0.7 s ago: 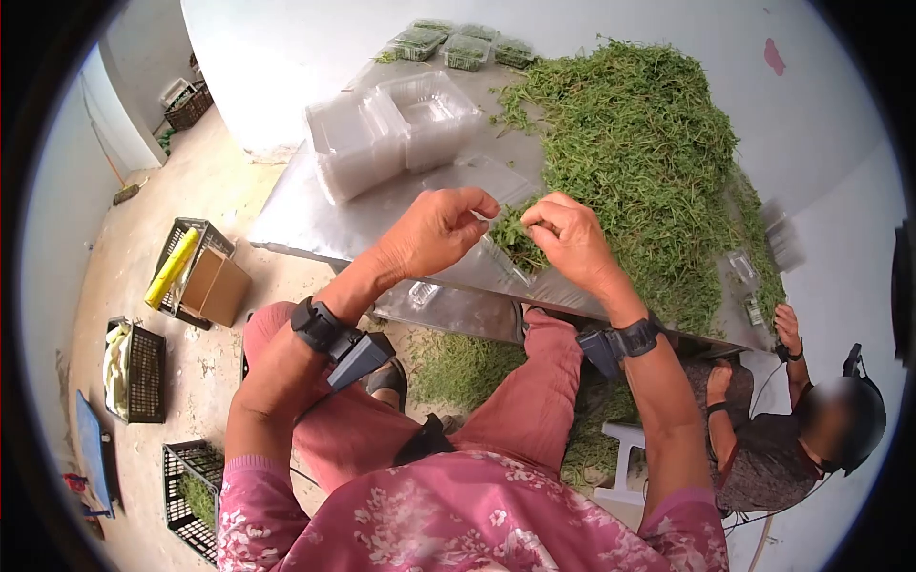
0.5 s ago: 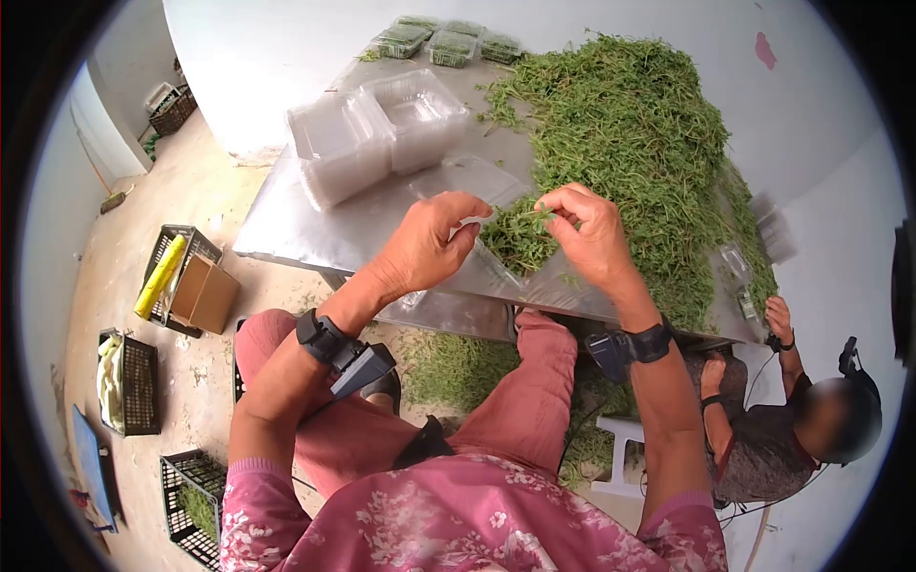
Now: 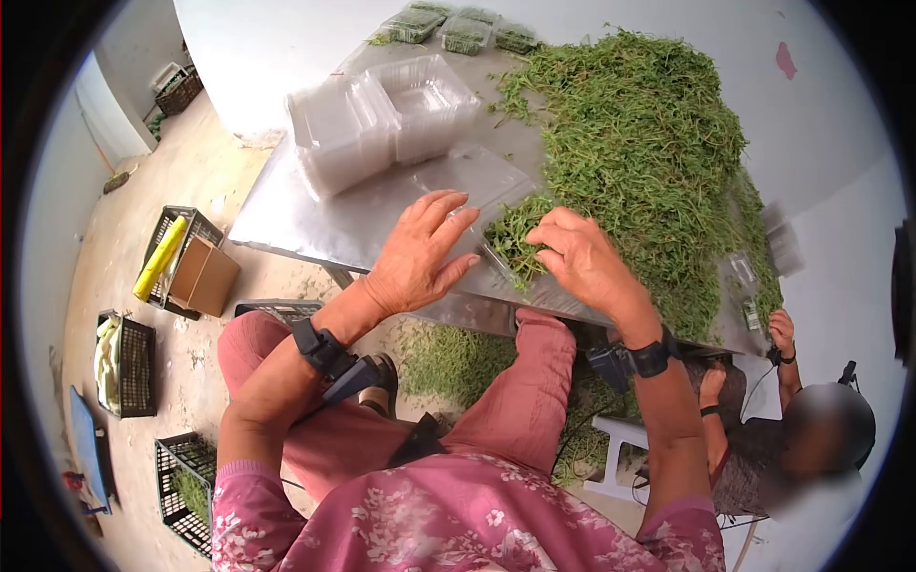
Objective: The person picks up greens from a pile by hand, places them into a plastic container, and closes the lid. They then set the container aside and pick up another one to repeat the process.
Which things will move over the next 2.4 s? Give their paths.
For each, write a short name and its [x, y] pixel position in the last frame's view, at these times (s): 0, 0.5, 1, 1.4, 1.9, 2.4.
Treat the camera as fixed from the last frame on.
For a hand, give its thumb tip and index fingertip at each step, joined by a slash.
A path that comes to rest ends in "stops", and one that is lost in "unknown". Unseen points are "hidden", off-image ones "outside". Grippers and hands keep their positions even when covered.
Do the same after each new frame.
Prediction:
left hand: [468, 259]/[473, 210] [474, 270]/[483, 218] [478, 292]/[492, 229] [503, 304]/[517, 248] [512, 306]/[528, 254] [508, 301]/[517, 257]
right hand: [543, 254]/[536, 243] [546, 252]/[543, 246] [560, 246]/[557, 242] [555, 249]/[550, 224] [528, 250]/[514, 242] [608, 178]/[601, 159]

